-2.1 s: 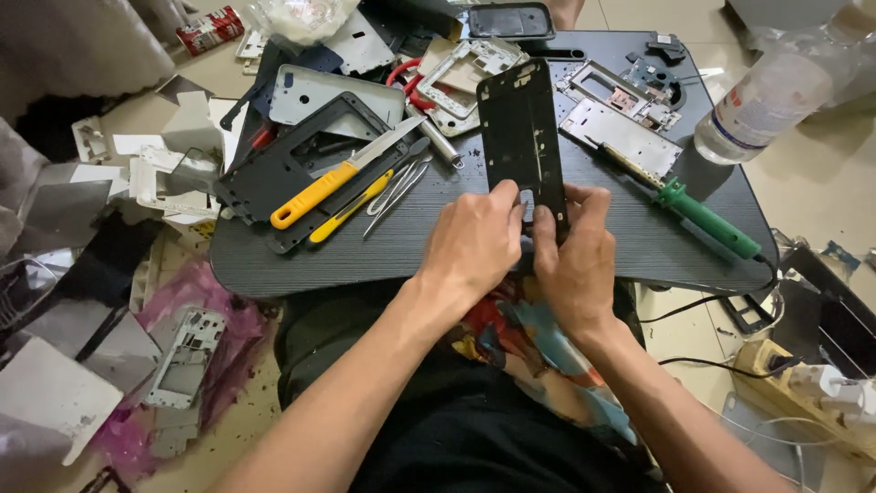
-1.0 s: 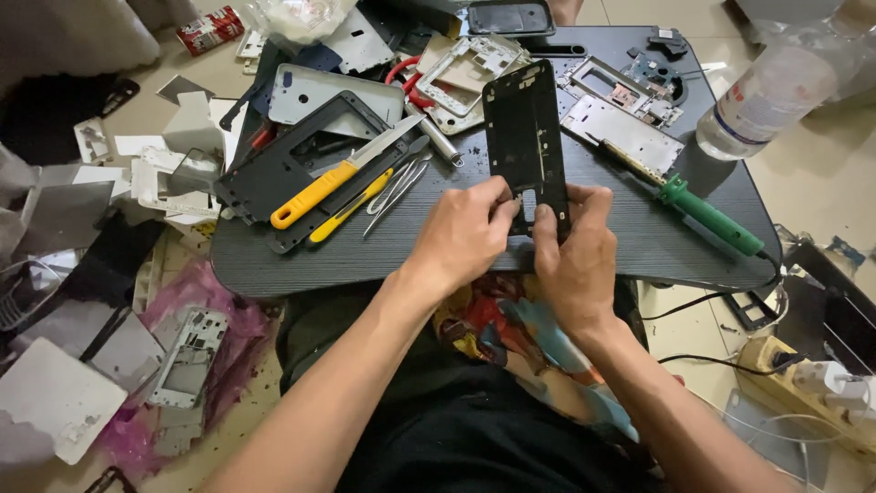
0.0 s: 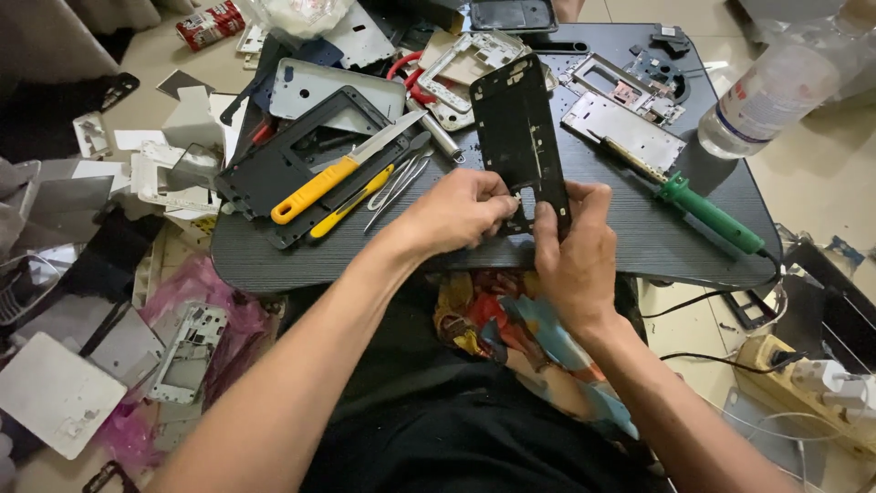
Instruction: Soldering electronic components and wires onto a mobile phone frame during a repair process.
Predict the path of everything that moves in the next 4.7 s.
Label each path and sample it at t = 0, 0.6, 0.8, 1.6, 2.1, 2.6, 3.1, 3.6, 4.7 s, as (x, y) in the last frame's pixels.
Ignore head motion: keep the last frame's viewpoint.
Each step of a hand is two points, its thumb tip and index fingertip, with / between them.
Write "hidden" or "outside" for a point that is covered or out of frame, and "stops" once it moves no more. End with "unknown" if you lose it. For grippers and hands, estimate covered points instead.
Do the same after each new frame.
black phone frame: (520, 142) (519, 162) (502, 160) (516, 163) (504, 154) stops
left hand: (508, 206)/(507, 221) (486, 197)/(488, 210) (485, 201)/(490, 215) (492, 210)/(497, 212) (500, 203)/(496, 215) (507, 210)/(505, 219) stops
right hand: (542, 206)/(564, 186) (551, 207)/(561, 188) (519, 198)/(543, 192) (539, 202)/(539, 195) (535, 209)/(536, 181) (535, 207)/(541, 178) stops

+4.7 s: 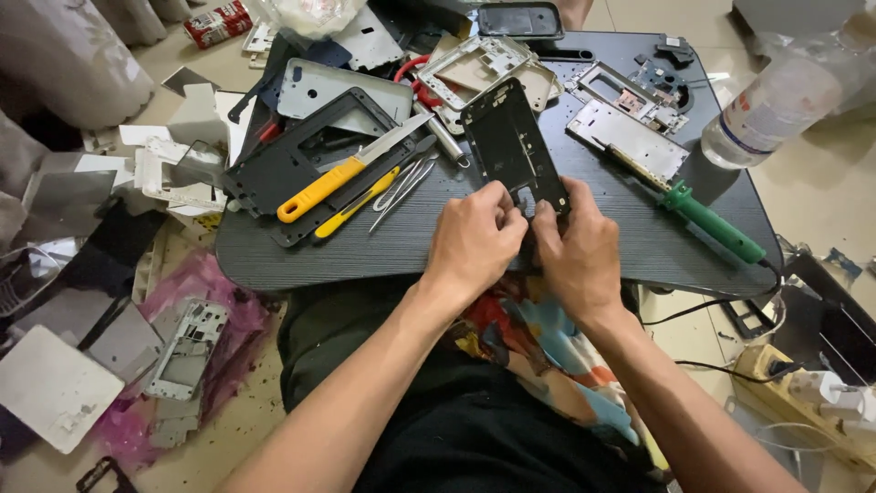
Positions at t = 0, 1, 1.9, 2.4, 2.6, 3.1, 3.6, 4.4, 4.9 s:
black phone frame: (513, 152) (514, 154) (513, 155) (514, 157) (511, 155) (517, 163) (523, 180) (492, 231) (496, 234)
small silver metal piece: hidden hidden hidden hidden hidden (501, 195) (472, 187) (460, 183) (452, 181)
left hand: (513, 217)/(508, 225) (505, 213)/(505, 222) (506, 215)/(508, 225) (508, 218)/(508, 227) (507, 214)/(506, 222) (499, 209)/(502, 219) (468, 199)/(470, 204) (458, 202)/(454, 211) (473, 215)/(471, 223)
right hand: (539, 207)/(550, 179) (541, 209)/(550, 181) (536, 209)/(549, 182) (539, 209)/(549, 183) (539, 208)/(547, 183) (546, 209)/(551, 185) (555, 199)/(563, 185) (530, 222)/(539, 222) (524, 225)/(537, 228)

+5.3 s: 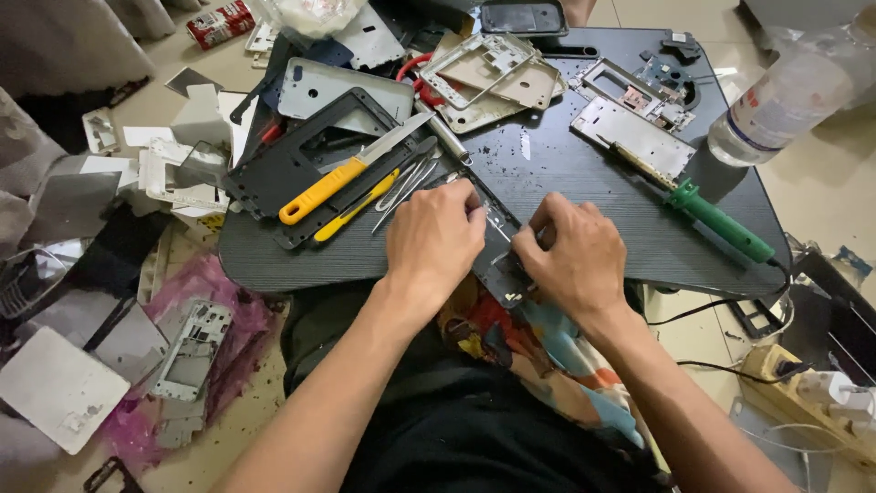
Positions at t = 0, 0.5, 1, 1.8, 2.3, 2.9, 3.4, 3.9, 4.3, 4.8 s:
black phone frame: (497, 236) (501, 237) (497, 238) (508, 213) (542, 209) (542, 209) (543, 195) (561, 177) stops
green-handled soldering iron: (688, 197) (688, 197) (688, 197) (688, 197) (684, 203) (453, 206) (432, 205) (465, 222) stops
left hand: (473, 209)/(473, 216) (479, 218)/(479, 225) (484, 218)/(481, 225) (437, 187)/(436, 187) (447, 199)/(446, 188) (466, 266)/(479, 215) (453, 249)/(438, 210) (472, 258)/(470, 218) (467, 242)/(469, 215) (467, 240)/(470, 221)
right hand: (524, 232)/(538, 237) (526, 232)/(540, 234) (531, 235)/(543, 231) (500, 242)/(518, 196) (685, 221)/(714, 210) (483, 224)/(463, 204) (530, 231)/(580, 171) (550, 208)/(597, 157) stops

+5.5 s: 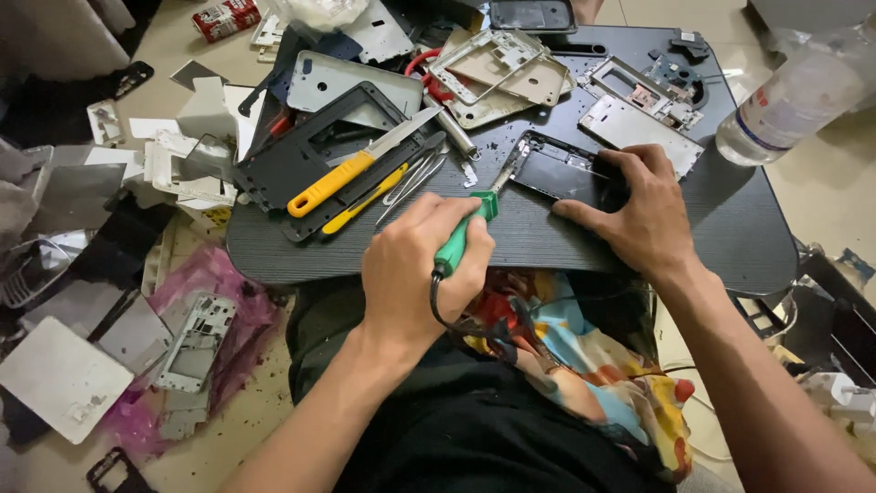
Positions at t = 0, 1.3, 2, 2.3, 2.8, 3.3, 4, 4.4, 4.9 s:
black phone frame: (569, 174) (552, 175) (541, 175) stops
green-handled soldering iron: (482, 207) (464, 224) (468, 229) (472, 231) (477, 232) (476, 230) (471, 225) (472, 224) (455, 241)
left hand: (482, 224)/(483, 209) (469, 248)/(462, 232) (489, 251)/(476, 251) (496, 252)/(482, 251) (499, 252)/(485, 257) (498, 244)/(482, 253) (491, 233)/(479, 250) (488, 232)/(481, 250) (476, 255)/(465, 264)
right hand: (559, 205)/(602, 153) (551, 201)/(576, 150) (523, 199)/(550, 147) stops

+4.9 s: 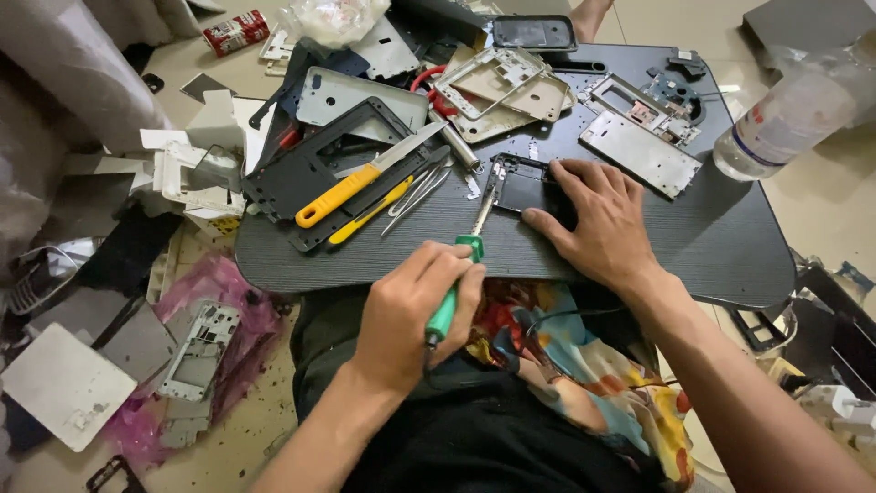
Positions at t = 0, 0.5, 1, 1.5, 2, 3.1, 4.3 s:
green-handled soldering iron: (467, 251) (471, 245) (476, 247) (476, 245) (467, 249) (483, 238) (469, 233)
left hand: (485, 265)/(474, 274) (485, 259)/(479, 266) (490, 258)/(481, 268) (494, 259)/(485, 266) (480, 271)/(472, 273) (495, 251)/(489, 269) (478, 245)/(474, 250)

